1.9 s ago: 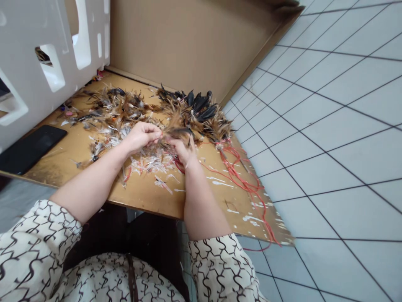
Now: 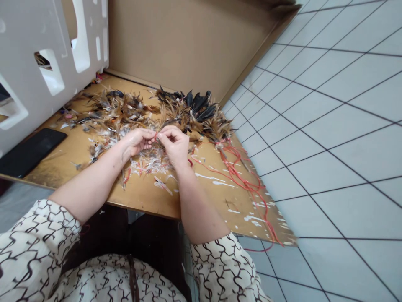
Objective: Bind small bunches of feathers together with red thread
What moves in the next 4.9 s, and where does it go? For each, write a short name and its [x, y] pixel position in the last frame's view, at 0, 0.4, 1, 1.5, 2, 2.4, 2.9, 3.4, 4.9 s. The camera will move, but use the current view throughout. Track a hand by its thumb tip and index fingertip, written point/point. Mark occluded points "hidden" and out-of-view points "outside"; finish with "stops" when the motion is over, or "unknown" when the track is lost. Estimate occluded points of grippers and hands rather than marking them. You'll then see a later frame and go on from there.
left hand: [155, 136]/[155, 135] [157, 138]/[157, 138] [157, 137]/[155, 137] [158, 139]/[157, 139] [162, 139]/[158, 139] [161, 136]/[157, 131] [161, 135]/[157, 134] [165, 143]/[161, 141] [163, 139]/[160, 136]
right hand: [157, 132]/[160, 140] [158, 131]/[160, 134] [155, 139]/[157, 136] [157, 135]/[158, 137] [160, 136]/[161, 138] [158, 136]/[161, 139] [157, 137]/[162, 138] [158, 141]/[165, 139] [164, 137]/[160, 138]

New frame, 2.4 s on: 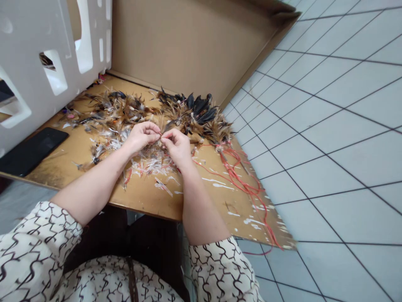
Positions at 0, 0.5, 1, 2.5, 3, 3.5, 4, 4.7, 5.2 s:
small brown feather bunch with red thread: [161, 128] [161, 129] [163, 141] [162, 139] [162, 139] [163, 139] [162, 139] [158, 134] [161, 140]
left hand: [163, 138]/[159, 132] [162, 137]/[159, 136] [166, 145]/[162, 143] [165, 140]/[162, 138] [165, 140]/[161, 139] [167, 138]/[161, 138] [164, 138]/[161, 138] [153, 127]/[151, 130] [162, 133]/[161, 131]
right hand: [159, 138]/[163, 140] [158, 138]/[164, 140] [160, 143]/[166, 140] [165, 139]/[161, 139] [166, 139]/[163, 139] [166, 139]/[162, 138] [165, 138]/[162, 138] [169, 139]/[169, 140] [166, 136]/[167, 135]

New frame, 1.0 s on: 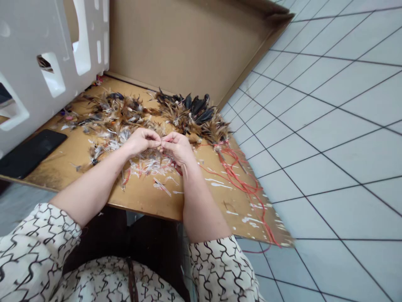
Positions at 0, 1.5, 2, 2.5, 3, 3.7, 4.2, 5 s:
left hand: [164, 145]/[160, 143] [163, 141]/[160, 138] [163, 140]/[159, 139] [165, 138]/[159, 138] [162, 139]/[159, 138] [151, 128]/[149, 130] [160, 133]/[159, 132] [159, 131]/[152, 134]
right hand: [158, 143]/[164, 141] [163, 139]/[159, 140] [164, 139]/[161, 140] [164, 139]/[160, 139] [163, 139]/[160, 139] [167, 139]/[167, 140] [164, 136]/[165, 136] [159, 137]/[158, 139]

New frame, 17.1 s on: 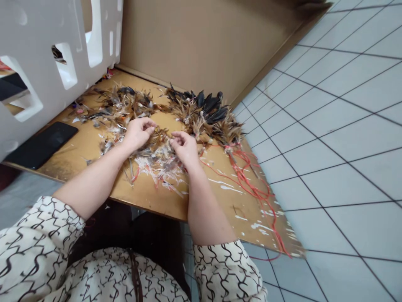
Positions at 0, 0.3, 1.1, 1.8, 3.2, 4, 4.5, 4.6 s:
small fluffy tan feather bunch: [161, 134] [161, 137] [164, 138] [166, 141] [168, 139] [167, 138] [168, 136] [168, 134]
left hand: [152, 129]/[156, 127] [155, 132]/[158, 132] [167, 136]/[164, 139] [166, 147]/[164, 146] [163, 137]/[161, 137] [166, 141]/[164, 142] [162, 139]/[159, 140] [163, 136]/[158, 137]
right hand: [169, 141]/[167, 137] [168, 142]/[165, 143] [164, 137]/[165, 142] [163, 135]/[166, 138] [169, 139]/[174, 140] [165, 139]/[171, 139] [174, 133]/[179, 134] [177, 132]/[181, 134]

